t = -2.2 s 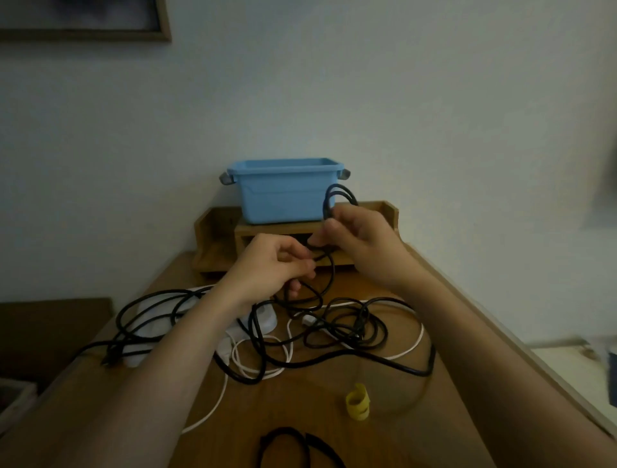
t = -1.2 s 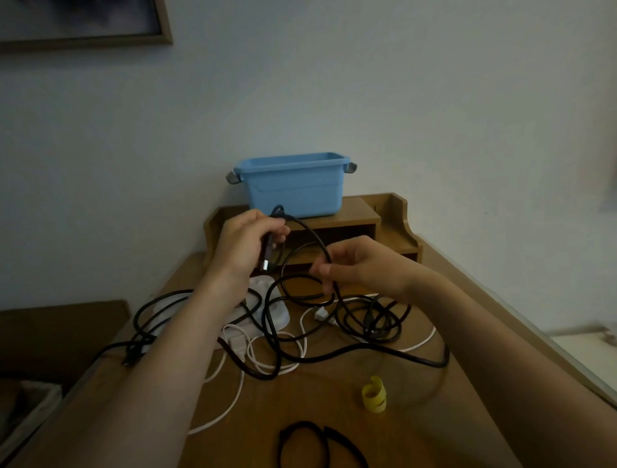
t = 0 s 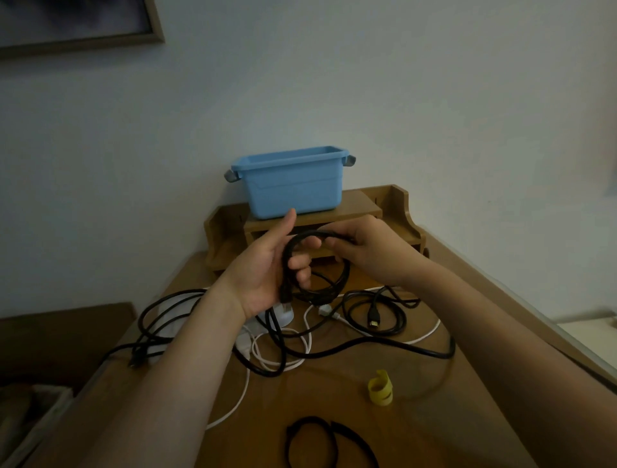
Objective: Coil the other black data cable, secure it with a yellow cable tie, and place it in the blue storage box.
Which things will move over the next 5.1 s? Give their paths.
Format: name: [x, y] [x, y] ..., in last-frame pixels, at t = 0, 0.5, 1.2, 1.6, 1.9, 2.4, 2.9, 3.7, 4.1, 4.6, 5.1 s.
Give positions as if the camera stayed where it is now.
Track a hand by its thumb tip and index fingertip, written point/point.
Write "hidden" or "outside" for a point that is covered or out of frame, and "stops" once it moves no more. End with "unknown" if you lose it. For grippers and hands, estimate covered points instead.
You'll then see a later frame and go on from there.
black USB data cable: [316, 265] [299, 255] [246, 229] [293, 235] [315, 261] [289, 231] [233, 230] [320, 256] [240, 218] [270, 237] [319, 258]
left hand: [301, 215]/[319, 246] [282, 213]/[286, 238] [209, 200]/[227, 195] [285, 216]/[304, 221] [305, 210]/[320, 251] [263, 189]/[267, 215] [211, 198]/[220, 197] [303, 211]/[316, 237] [201, 195]/[215, 200] [269, 215]/[283, 214] [306, 226]/[303, 247]
right hand: [329, 238]/[313, 238] [338, 243]/[327, 234] [360, 237]/[359, 235] [320, 265]/[311, 262] [313, 233]/[326, 225] [337, 282]/[328, 254] [358, 266]/[354, 264] [338, 214]/[344, 215] [357, 288]/[353, 283] [329, 244]/[314, 243] [337, 238]/[340, 236]

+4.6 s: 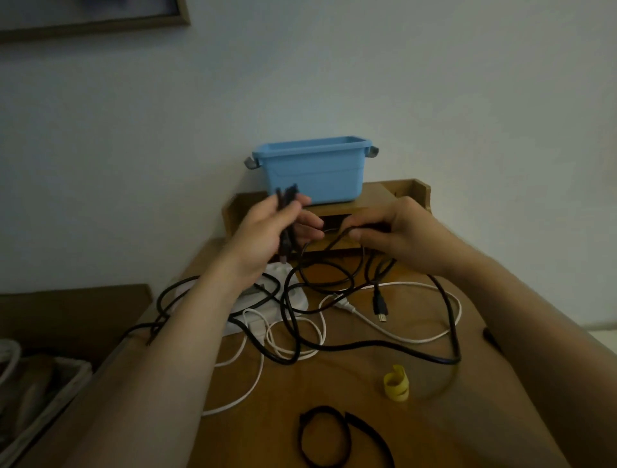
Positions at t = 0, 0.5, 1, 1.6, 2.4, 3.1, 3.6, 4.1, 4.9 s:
black USB data cable: [292, 224] [341, 248] [275, 199] [226, 209] [337, 249] [317, 229] [319, 251] [307, 232] [274, 198]
left hand: [292, 202]/[306, 201] [331, 214]/[327, 236] [238, 171]/[251, 181] [222, 181]/[225, 178] [324, 210]/[354, 235] [298, 193]/[286, 219] [289, 189]/[310, 235] [283, 199]/[274, 223] [241, 187]/[249, 186]
right hand: [352, 234]/[338, 232] [361, 229]/[363, 227] [360, 270]/[361, 281] [371, 243]/[361, 250] [377, 195]/[367, 204] [351, 220]/[338, 210] [343, 231]/[329, 225] [359, 223]/[357, 235] [413, 182]/[420, 180]

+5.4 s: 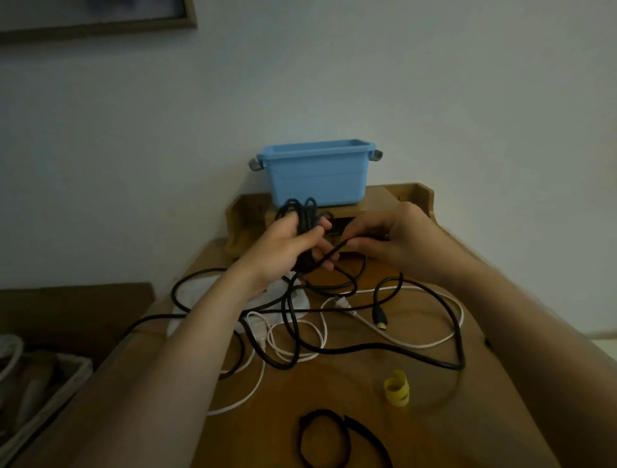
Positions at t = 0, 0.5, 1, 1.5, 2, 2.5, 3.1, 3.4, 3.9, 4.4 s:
black USB data cable: [304, 232] [332, 263] [324, 251] [266, 218] [280, 220] [322, 237] [277, 209] [280, 217] [331, 244] [276, 195]
left hand: [317, 226]/[327, 225] [320, 217]/[318, 244] [303, 212]/[296, 236] [226, 193]/[236, 208] [277, 195]/[291, 194] [337, 236]/[338, 253] [293, 206]/[290, 205] [297, 200]/[295, 212] [326, 215]/[318, 243] [231, 169]/[244, 193]
right hand: [350, 242]/[342, 240] [331, 258]/[323, 237] [338, 258]/[329, 245] [398, 231]/[396, 225] [361, 249]/[348, 245] [333, 253]/[344, 239] [355, 282]/[348, 282] [378, 223]/[367, 222] [407, 169]/[406, 171] [371, 251]/[364, 242]

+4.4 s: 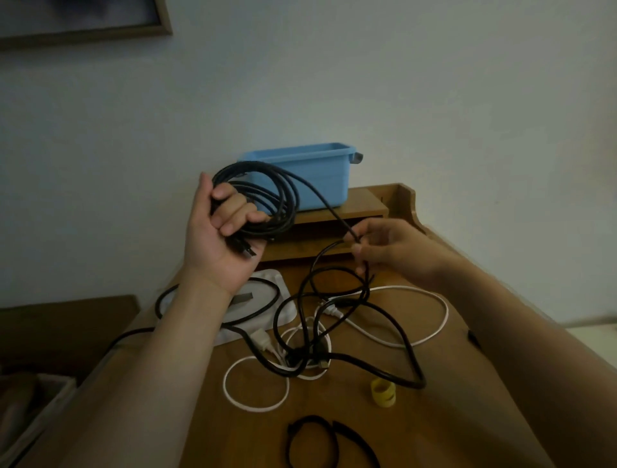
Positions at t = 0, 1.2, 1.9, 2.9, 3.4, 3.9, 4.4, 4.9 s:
black USB data cable: [256, 200] [263, 220] [316, 261] [295, 223] [325, 240] [364, 334] [414, 294] [394, 325]
thick black HDMI cable: [333, 355] [333, 355] [333, 355] [333, 355] [333, 355] [333, 355] [353, 367] [329, 314]
left hand: [209, 175]/[222, 198] [268, 197]/[282, 204] [316, 218]/[319, 247] [275, 196]/[278, 222] [307, 232]/[317, 248] [346, 300]/[357, 317] [340, 364]/[336, 375] [322, 324]/[335, 341]
right hand: [353, 252]/[346, 244] [338, 250]/[331, 247] [335, 226]/[358, 230] [294, 248]/[277, 245] [340, 230]/[320, 247] [365, 342]/[355, 325] [426, 304]/[409, 293] [401, 329]/[390, 318]

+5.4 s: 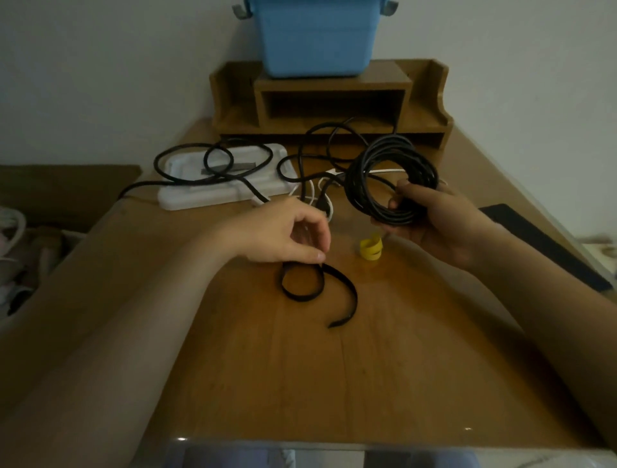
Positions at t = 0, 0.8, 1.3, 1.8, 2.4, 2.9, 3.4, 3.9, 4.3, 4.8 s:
black USB data cable: [390, 180] [409, 190] [400, 196] [432, 191] [413, 196] [405, 185] [382, 205] [380, 214] [379, 223] [392, 262]
black velcro cable tie: [302, 279] [345, 220] [359, 188] [357, 197] [326, 183] [327, 175] [323, 184] [325, 171] [338, 208] [371, 229]
left hand: [324, 257]/[329, 249] [333, 218]/[346, 195] [344, 198]/[347, 171] [341, 180]/[347, 162] [350, 175]/[353, 168] [316, 175]/[320, 172] [316, 176]/[330, 182] [323, 165]/[346, 187] [355, 194]/[366, 206] [377, 222]/[390, 227]
right hand: [395, 184]/[390, 180] [406, 201]/[386, 197] [395, 207]/[368, 209] [385, 213]/[363, 203] [373, 208]/[364, 214] [416, 199]/[380, 198] [390, 189]/[380, 199] [385, 194]/[380, 202] [382, 212]/[370, 206] [396, 230]/[380, 188]

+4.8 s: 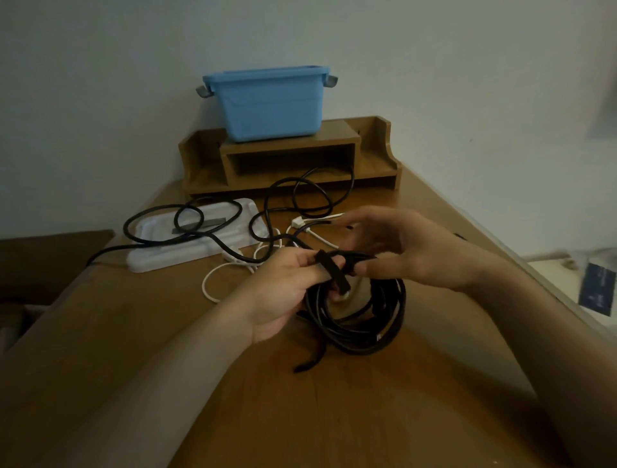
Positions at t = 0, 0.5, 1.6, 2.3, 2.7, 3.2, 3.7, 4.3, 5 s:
black USB data cable: [355, 301] [350, 293] [337, 296] [343, 297] [343, 298] [342, 301] [347, 300] [344, 293] [341, 291]
black velcro cable tie: [333, 271] [333, 248] [324, 255] [326, 265] [343, 278] [344, 283] [347, 279] [338, 238] [331, 235]
left hand: [337, 264]/[350, 268] [322, 243]/[352, 254] [314, 247]/[333, 247] [321, 251]/[322, 241] [326, 255]/[328, 247] [334, 266]/[329, 247] [341, 267]/[332, 242] [341, 262]/[332, 235] [330, 253]/[329, 237]
right hand: [354, 270]/[335, 233] [342, 248]/[338, 238] [331, 263]/[322, 243] [334, 260]/[328, 248] [339, 253]/[333, 247] [338, 254]/[330, 249] [343, 265]/[333, 235] [340, 266]/[331, 243] [342, 258]/[321, 223]

